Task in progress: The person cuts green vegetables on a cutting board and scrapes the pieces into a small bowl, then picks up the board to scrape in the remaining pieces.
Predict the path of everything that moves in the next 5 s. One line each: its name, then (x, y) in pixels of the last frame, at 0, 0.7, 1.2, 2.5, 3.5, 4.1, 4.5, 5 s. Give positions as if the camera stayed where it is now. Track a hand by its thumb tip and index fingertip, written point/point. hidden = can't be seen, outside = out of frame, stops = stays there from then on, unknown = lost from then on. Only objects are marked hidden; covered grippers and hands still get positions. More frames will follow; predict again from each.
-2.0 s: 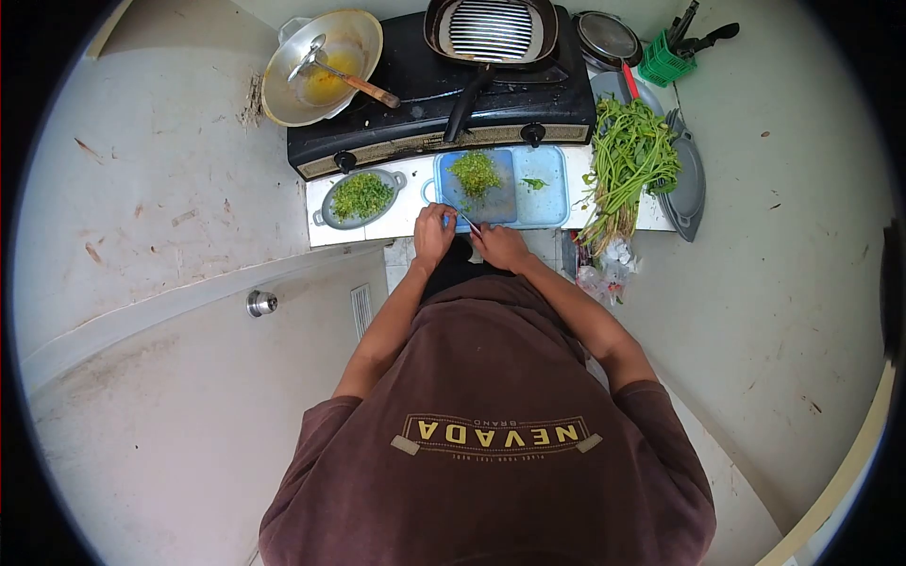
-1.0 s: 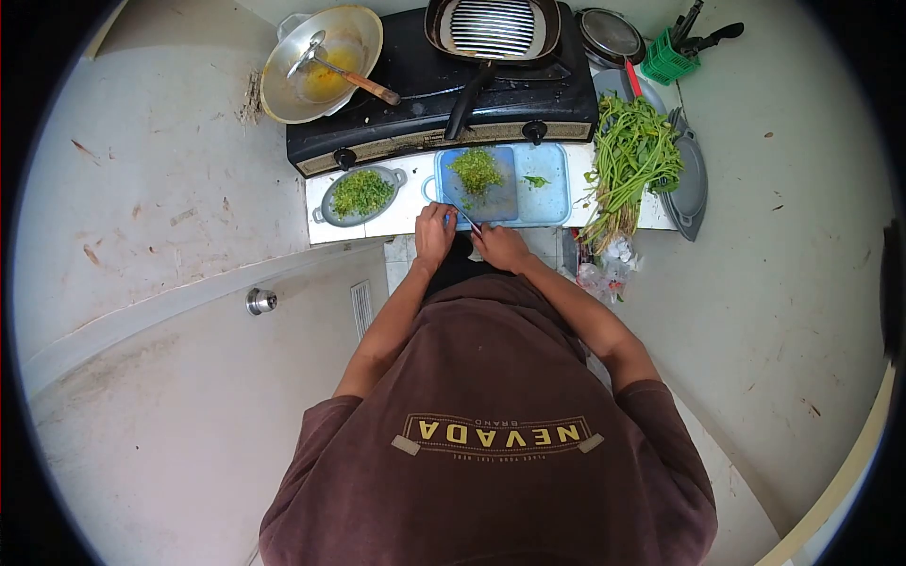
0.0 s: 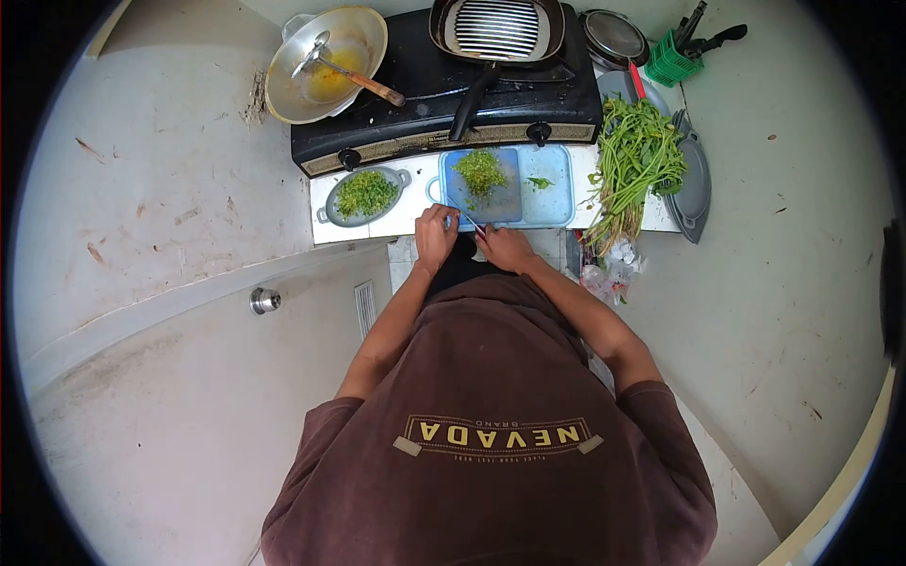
red-handled kitchen knife: (471, 221) (471, 217) (468, 221) (472, 223) (471, 221) (460, 218) (481, 212) (486, 195)
left hand: (455, 215)/(455, 214) (455, 215)/(453, 214) (455, 218)/(455, 216) (454, 228)/(456, 219) (453, 229)/(456, 221) (453, 229)/(454, 222) (453, 226)/(453, 210) (471, 206)/(477, 184)
right hand: (478, 239)/(491, 238) (481, 237)/(494, 233) (477, 239)/(491, 235) (478, 239)/(491, 233) (481, 240)/(492, 233) (477, 240)/(490, 235) (488, 227)/(502, 223) (500, 213)/(512, 205)

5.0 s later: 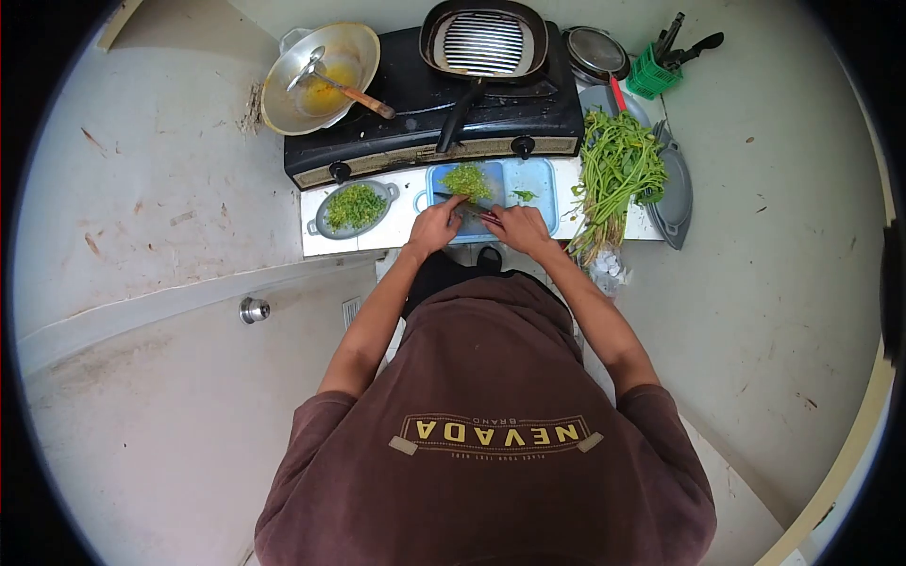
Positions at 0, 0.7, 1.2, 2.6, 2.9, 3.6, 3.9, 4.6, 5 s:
red-handled kitchen knife: (471, 207) (478, 212) (524, 235) (541, 282) (543, 280) (586, 219) (578, 186) (551, 185) (550, 175)
small leafy green sprig: (524, 195) (524, 195) (524, 195) (524, 195) (529, 196) (535, 210) (540, 214) (525, 217) (525, 215)
left hand: (457, 217)/(463, 196) (456, 218)/(462, 193) (497, 201)/(504, 192) (534, 192)/(542, 186) (529, 196)/(537, 192) (547, 201)/(550, 199) (549, 207)/(551, 205) (537, 216)/(529, 211) (526, 216)/(522, 211)
right hand: (485, 224)/(497, 216) (489, 229)/(499, 223) (526, 250)/(535, 258) (536, 283)/(538, 292) (537, 279)/(538, 287) (565, 234)/(561, 242) (557, 207)/(558, 204) (538, 212)/(537, 211) (540, 206)/(539, 208)

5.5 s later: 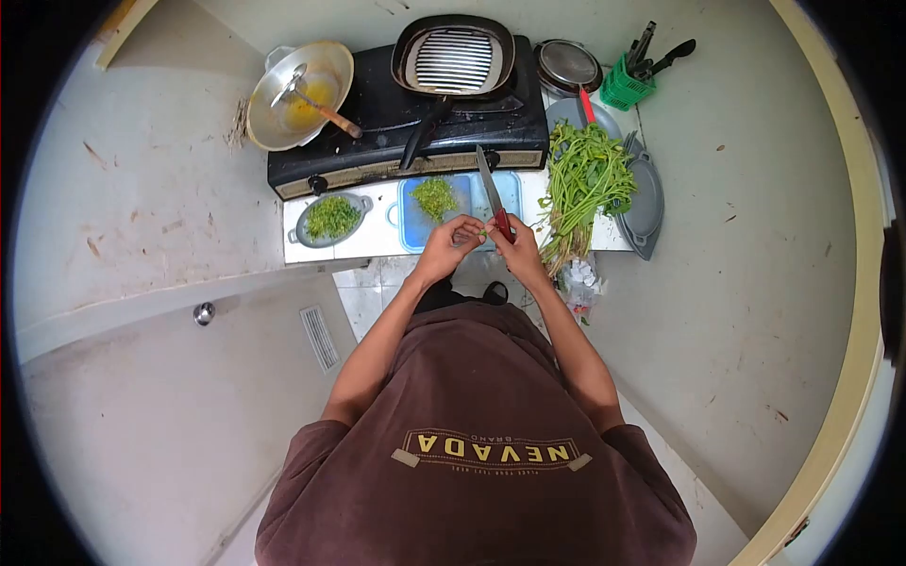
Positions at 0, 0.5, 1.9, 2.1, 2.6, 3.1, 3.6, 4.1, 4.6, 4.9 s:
red-handled kitchen knife: (493, 195) (481, 214) (453, 212) (446, 215) (449, 239) (437, 246) (438, 248) (424, 239) stops
small leafy green sprig: (481, 235) (473, 251) (435, 250) (431, 253) (407, 230) stops
left hand: (483, 238)/(483, 227) (468, 254)/(467, 247) (435, 242)/(439, 242) (432, 242)/(435, 242) (408, 227)/(409, 226) stops
right hand: (487, 227)/(488, 227) (482, 245)/(484, 243) (444, 236)/(447, 238) (438, 240)/(441, 242) (453, 259)/(462, 262) (442, 261)/(453, 265) (439, 262)/(452, 265) (426, 253)/(440, 259) (431, 263)/(446, 268) (431, 261)/(446, 264)

